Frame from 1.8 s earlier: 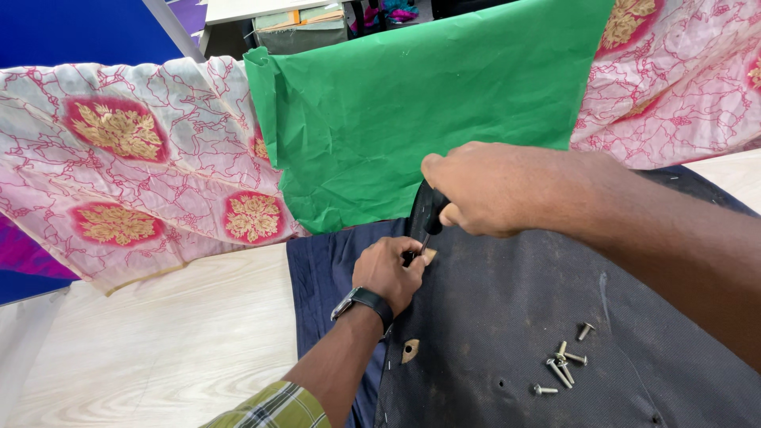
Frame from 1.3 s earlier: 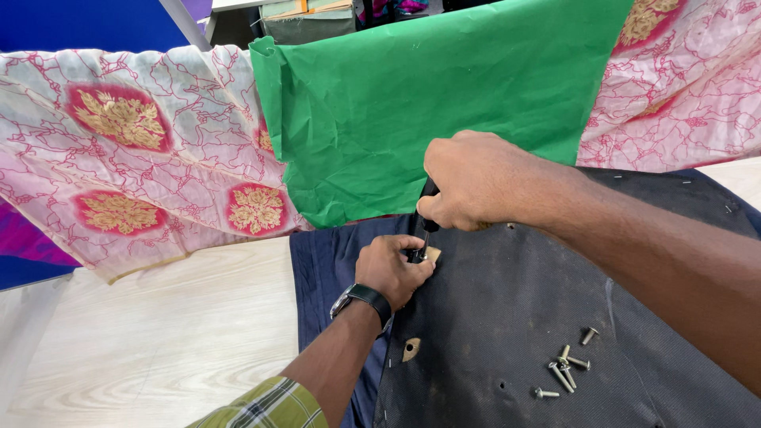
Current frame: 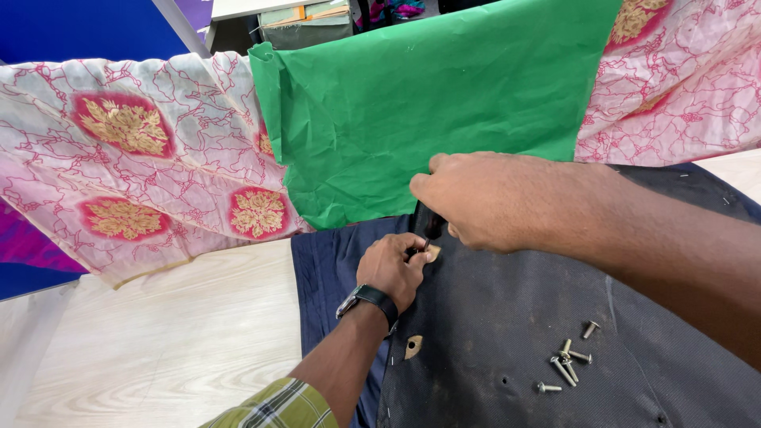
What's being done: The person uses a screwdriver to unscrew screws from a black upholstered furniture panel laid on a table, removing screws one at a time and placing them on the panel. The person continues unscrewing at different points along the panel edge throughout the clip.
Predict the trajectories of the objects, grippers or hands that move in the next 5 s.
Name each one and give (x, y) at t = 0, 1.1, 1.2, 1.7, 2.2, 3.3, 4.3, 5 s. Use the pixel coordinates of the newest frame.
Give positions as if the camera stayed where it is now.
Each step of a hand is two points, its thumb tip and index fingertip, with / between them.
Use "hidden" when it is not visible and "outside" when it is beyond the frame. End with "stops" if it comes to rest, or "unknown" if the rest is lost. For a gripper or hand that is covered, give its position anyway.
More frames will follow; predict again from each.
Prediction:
black-handled screwdriver: (434, 226) (447, 230) (449, 233) (437, 231) (431, 235) hidden (433, 242) (449, 245)
right hand: (455, 236)/(443, 202) (458, 205)/(484, 234) (462, 207)/(487, 243) (453, 246)/(458, 206) (439, 223)/(476, 218) (437, 236)/(488, 271) (442, 236)/(474, 224) (458, 230)/(481, 254)

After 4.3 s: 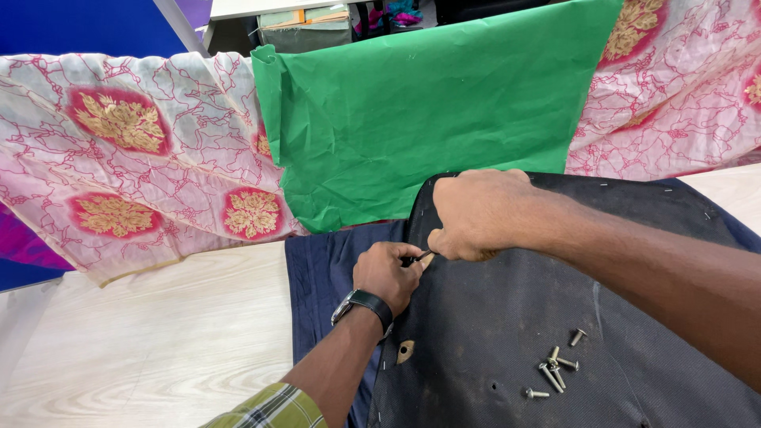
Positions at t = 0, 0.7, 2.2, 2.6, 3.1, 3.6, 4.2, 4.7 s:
black-handled screwdriver: (433, 248) (448, 252) (446, 251) (450, 260) (428, 240) (429, 240) (436, 246) (449, 251)
right hand: (442, 243)/(474, 231) (458, 237)/(480, 261) (451, 238)/(479, 255) (462, 250)/(483, 276) (452, 241)/(464, 222) (438, 227)/(463, 222) (459, 237)/(475, 247) (453, 234)/(478, 269)

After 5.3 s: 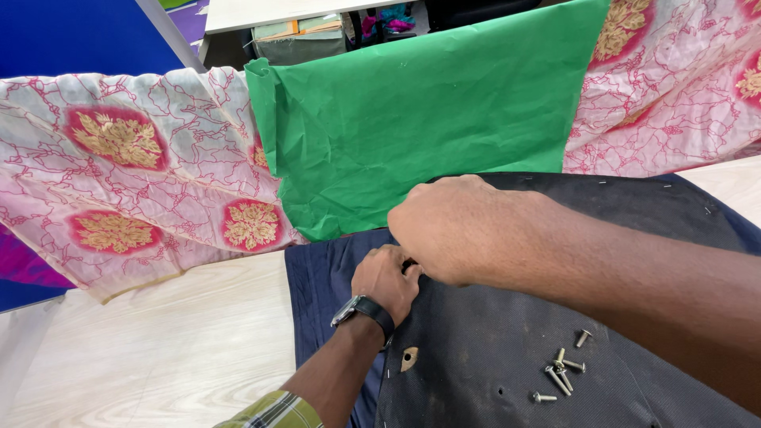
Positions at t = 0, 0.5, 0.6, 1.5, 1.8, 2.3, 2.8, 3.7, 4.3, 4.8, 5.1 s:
black-handled screwdriver: (422, 247) (403, 241) (405, 235) (413, 222) (406, 222) (407, 229) (428, 221) (422, 213) (438, 217) (433, 213) (423, 215)
left hand: (419, 265)/(415, 260) (417, 270)/(414, 264) (418, 269)/(414, 263) (426, 264)/(417, 268) (423, 268)/(418, 266) (425, 264)/(415, 260) (431, 246)/(428, 246) (425, 242)/(428, 238) (435, 239)/(431, 249) (430, 243)/(429, 242) (426, 252)/(426, 241)
right hand: (441, 269)/(437, 246) (401, 224)/(419, 223) (410, 213)/(420, 211) (425, 215)/(406, 177) (399, 208)/(424, 189) (401, 199)/(427, 202) (416, 201)/(459, 197) (416, 191)/(460, 192) (435, 193)/(482, 209) (437, 207)/(435, 177) (423, 206)/(457, 185)

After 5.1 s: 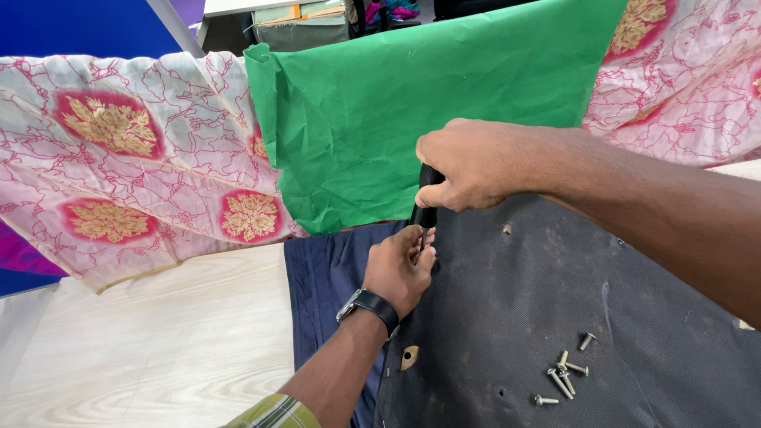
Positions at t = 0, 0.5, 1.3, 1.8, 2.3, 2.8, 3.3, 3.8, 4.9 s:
black-handled screwdriver: (428, 212) (432, 213) (432, 215) (426, 223) (443, 228) (443, 228) (429, 223) (439, 222) (426, 233)
left hand: (429, 249)/(429, 237) (433, 251)/(426, 230) (427, 245)/(429, 233) (430, 280)/(423, 238) (435, 260)/(422, 249) (430, 255)/(427, 244) (428, 277)/(422, 242) (429, 276)/(421, 246) (420, 269)/(421, 242)
right hand: (428, 202)/(463, 181) (438, 191)/(458, 208) (445, 208)/(444, 178) (418, 208)/(461, 198) (458, 210)/(482, 226) (463, 229)/(434, 183) (437, 216)/(455, 190) (444, 203)/(488, 212) (441, 227)/(464, 206)

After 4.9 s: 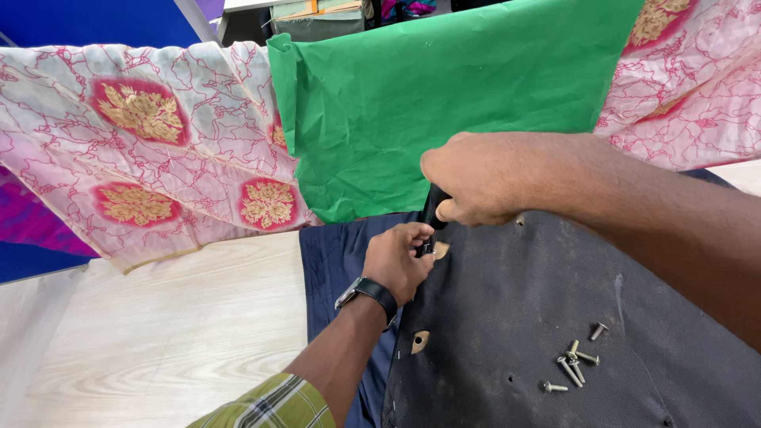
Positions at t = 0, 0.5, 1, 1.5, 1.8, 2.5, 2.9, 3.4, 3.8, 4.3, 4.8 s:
black-handled screwdriver: (438, 218) (422, 222) (435, 232) (439, 220) (437, 224) (478, 264) (502, 287) (525, 297) (535, 290) (570, 291) (581, 290)
left hand: (431, 256)/(433, 230) (427, 264)/(422, 237) (443, 254)/(431, 240) (433, 251)/(437, 243) (436, 253)/(438, 242) (439, 256)/(446, 246) (448, 275)/(450, 268) (470, 289)/(469, 277) (472, 294)/(469, 276) (521, 340)/(516, 326) (567, 373)/(564, 350)
right hand: (452, 212)/(476, 192) (430, 209)/(461, 217) (437, 206)/(474, 235) (465, 213)/(440, 183) (442, 214)/(479, 201) (474, 254)/(527, 295) (525, 314)/(539, 296) (557, 325)/(551, 299) (569, 317)/(568, 290) (600, 325)/(611, 307) (612, 330)/(633, 304)

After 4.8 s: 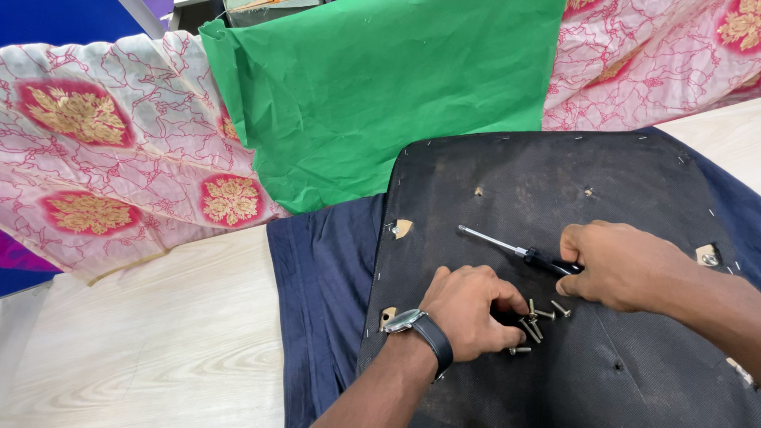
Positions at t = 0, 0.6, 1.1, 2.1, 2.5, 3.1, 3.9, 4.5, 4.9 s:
black-handled screwdriver: (531, 257) (531, 257) (531, 257) (531, 257) (522, 255) (511, 252) (445, 247) (412, 252) (434, 258)
long silver screw: (530, 331) (522, 309) (516, 291) (453, 273) (429, 266) (387, 291) (369, 304) (368, 309) (373, 309)
left hand: (522, 338)/(521, 316) (513, 312)/(506, 306) (502, 292)/(503, 289) (469, 259)/(462, 260) (424, 261)/(429, 244) (384, 288)/(385, 276) (365, 309)/(364, 294) (366, 318)/(360, 301) (375, 321)/(357, 307)
right hand: (566, 292)/(586, 265) (569, 298)/(581, 275) (531, 288)/(542, 285) (467, 274)/(471, 264) (452, 263)/(459, 248) (513, 273)/(519, 263) (455, 256)/(447, 251) (419, 265)/(417, 250) (445, 288)/(453, 250)

